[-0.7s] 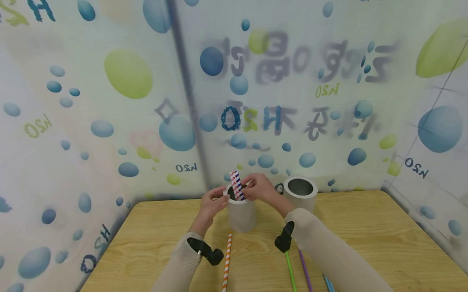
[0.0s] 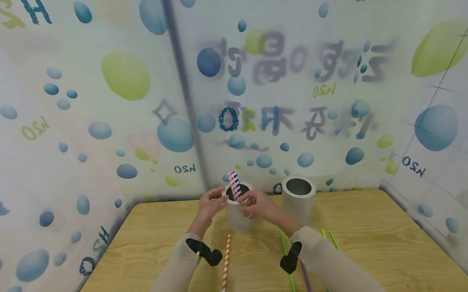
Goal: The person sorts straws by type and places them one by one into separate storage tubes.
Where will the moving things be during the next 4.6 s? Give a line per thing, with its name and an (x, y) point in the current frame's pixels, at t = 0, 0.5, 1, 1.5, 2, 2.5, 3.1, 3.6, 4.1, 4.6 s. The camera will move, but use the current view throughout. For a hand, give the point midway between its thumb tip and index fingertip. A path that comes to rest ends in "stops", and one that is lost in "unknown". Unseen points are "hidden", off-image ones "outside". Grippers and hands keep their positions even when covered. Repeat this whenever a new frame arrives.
right hand: (236, 207) (236, 218) (232, 232) (226, 238) (223, 240) (222, 242) (222, 243) (222, 242) (224, 240) (228, 236)

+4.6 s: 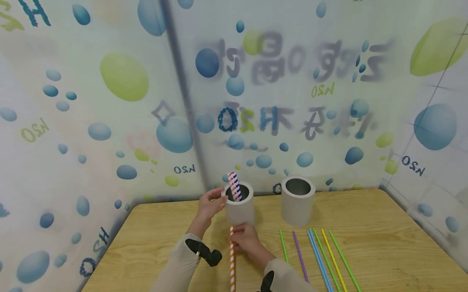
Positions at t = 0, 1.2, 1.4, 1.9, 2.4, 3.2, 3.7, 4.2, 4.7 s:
orange and white striped straw: (233, 261) (242, 231) (243, 222) (242, 193) (240, 172) (246, 175) (246, 181) (243, 186) (242, 186)
right hand: (227, 236) (238, 201) (240, 193) (238, 167) (235, 147) (240, 158) (240, 171) (237, 178) (238, 179)

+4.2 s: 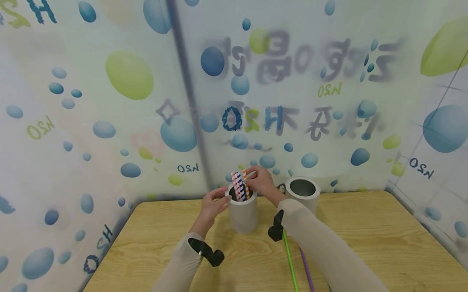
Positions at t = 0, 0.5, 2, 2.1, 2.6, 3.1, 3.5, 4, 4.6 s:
left hand: (225, 192) (225, 192) (226, 183) (232, 182) (262, 181) (284, 187) stops
right hand: (241, 178) (241, 179) (265, 176) (270, 177) (296, 179) (319, 190) (329, 206) (337, 227) (338, 240)

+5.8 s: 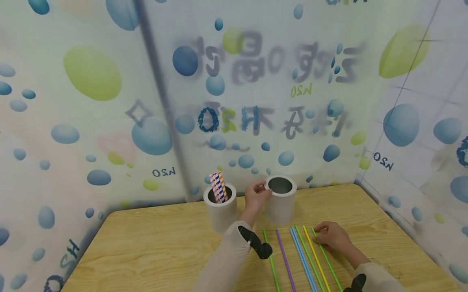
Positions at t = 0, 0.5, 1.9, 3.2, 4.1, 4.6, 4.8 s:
green plastic straw: (327, 259) (327, 259) (323, 240) (296, 177) (285, 162) (279, 175) (277, 178)
right hand: (311, 236) (313, 237) (309, 209) (293, 150) (284, 141) (275, 161) (273, 166)

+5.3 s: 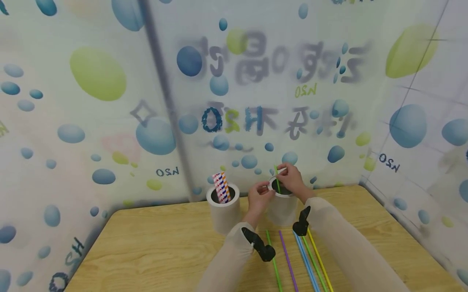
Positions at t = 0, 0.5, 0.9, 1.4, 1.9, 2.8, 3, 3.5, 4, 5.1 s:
right hand: (273, 172) (274, 173) (274, 174) (275, 174) (283, 171) (296, 189) (298, 193) (303, 208) (306, 223) (306, 234)

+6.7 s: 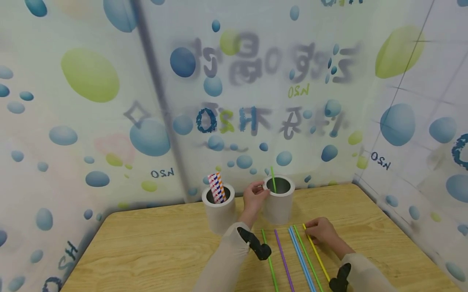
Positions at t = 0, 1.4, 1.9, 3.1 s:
yellow plastic straw: (318, 257) (308, 209) (297, 182) (283, 166)
right hand: (303, 230) (297, 179) (290, 154) (278, 145)

